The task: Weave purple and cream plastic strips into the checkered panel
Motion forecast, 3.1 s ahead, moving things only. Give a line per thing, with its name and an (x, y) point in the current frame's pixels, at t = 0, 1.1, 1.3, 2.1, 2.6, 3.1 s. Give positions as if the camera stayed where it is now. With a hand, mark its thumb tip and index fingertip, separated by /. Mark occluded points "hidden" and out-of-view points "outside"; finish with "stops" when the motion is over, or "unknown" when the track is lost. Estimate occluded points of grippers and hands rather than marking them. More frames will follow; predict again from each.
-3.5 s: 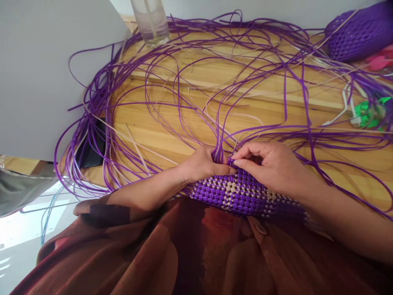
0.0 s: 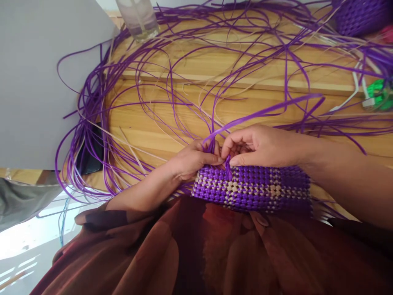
purple plastic weaving strip: (230, 162) (230, 162) (231, 160) (229, 171) (233, 182) (231, 177)
left hand: (227, 163)/(217, 159) (232, 166)/(223, 165) (229, 168)/(222, 165) (227, 168)/(220, 165) (227, 169)/(219, 166) (231, 170)/(225, 168)
right hand: (230, 163)/(224, 160) (231, 163)/(232, 161) (231, 161)/(233, 160) (235, 178)/(239, 181) (239, 194)/(242, 200) (232, 188)/(236, 194)

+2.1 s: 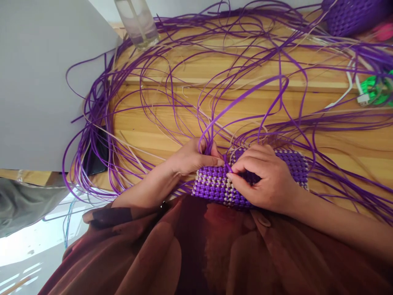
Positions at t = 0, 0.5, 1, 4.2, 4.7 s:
purple and cream checkered woven panel: (249, 180) (250, 178) (250, 178) (245, 189) (244, 187)
purple plastic weaving strip: (228, 167) (232, 177) (231, 173) (221, 156) (217, 152)
left hand: (226, 165)/(220, 162) (226, 165)/(218, 163) (230, 167)/(225, 165) (224, 174)/(226, 168) (222, 179)/(223, 168)
right hand: (234, 174)/(239, 177) (238, 189)/(242, 194) (231, 183)/(236, 190) (250, 174)/(242, 174) (233, 156)/(226, 156)

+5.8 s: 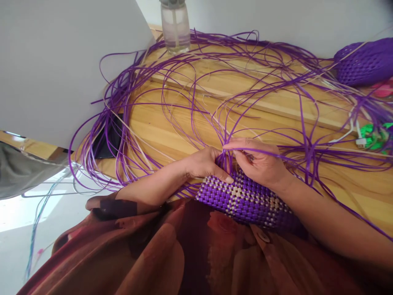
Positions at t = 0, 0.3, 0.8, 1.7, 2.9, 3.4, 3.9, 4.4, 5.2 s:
purple plastic weaving strip: (237, 148) (228, 150) (240, 176) (230, 187) (228, 165) (229, 167) (230, 168) (232, 170) (231, 175)
left hand: (234, 184)/(229, 175) (234, 184)/(231, 175) (235, 185)/(234, 177) (236, 182)/(232, 173) (239, 181)/(232, 172) (239, 181)/(227, 175) (238, 182)/(227, 175) (237, 177)/(227, 173) (241, 171)/(230, 172)
right hand: (236, 152)/(226, 148) (238, 157)/(225, 154) (247, 181)/(247, 188) (233, 183)/(224, 163) (244, 169)/(232, 170) (239, 168)/(245, 171) (236, 160)/(233, 164) (242, 169)/(237, 172) (239, 171)/(242, 175)

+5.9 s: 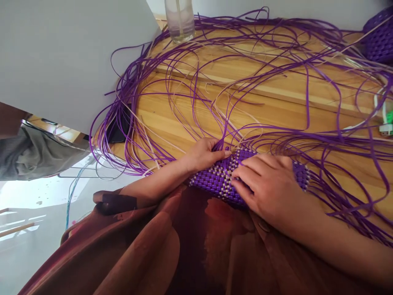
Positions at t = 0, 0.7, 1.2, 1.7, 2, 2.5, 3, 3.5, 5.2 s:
purple plastic weaving strip: (226, 156) (233, 143) (228, 139) (238, 170) (230, 153) (231, 151) (228, 149) (220, 144) (213, 146)
right hand: (236, 181)/(239, 175) (243, 149)/(237, 156) (238, 145)/(232, 146) (248, 174)/(241, 177) (235, 154)/(236, 158) (234, 153)/(237, 155) (232, 150)/(232, 153) (215, 149)/(224, 160) (219, 143)/(223, 145)

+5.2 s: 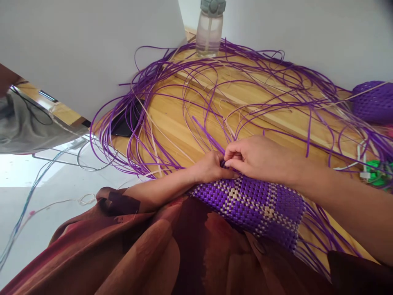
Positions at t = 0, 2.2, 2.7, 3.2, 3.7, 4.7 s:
purple and cream checkered woven panel: hidden (249, 202) (250, 202) (247, 206) (252, 204) (258, 202)
purple plastic weaving strip: (222, 161) (234, 141) (225, 158) (226, 163) (222, 162) (234, 175)
right hand: (229, 160)/(231, 163) (232, 136)/(240, 142) (222, 150)/(226, 152) (233, 159)/(234, 166) (229, 161)/(228, 167) (237, 169)/(233, 168)

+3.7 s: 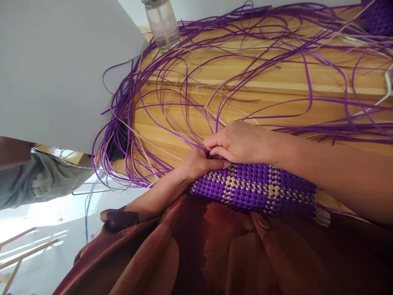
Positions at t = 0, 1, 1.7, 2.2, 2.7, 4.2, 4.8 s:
purple and cream checkered woven panel: (252, 187) (255, 184) (251, 186) (253, 185) (251, 183) (252, 182) (252, 179)
purple plastic weaving strip: (210, 153) (224, 164) (223, 162) (222, 161) (222, 162) (223, 166) (224, 172)
left hand: (231, 165)/(227, 157) (225, 157)/(217, 156) (223, 162)/(215, 162) (221, 162)/(215, 162) (220, 162)/(212, 164) (224, 163)/(214, 162) (224, 162)/(214, 162)
right hand: (215, 150)/(217, 156) (226, 155)/(221, 156) (228, 156)/(227, 159) (226, 160)/(219, 159) (225, 165)/(219, 169) (227, 173)/(226, 172) (230, 182)/(231, 188)

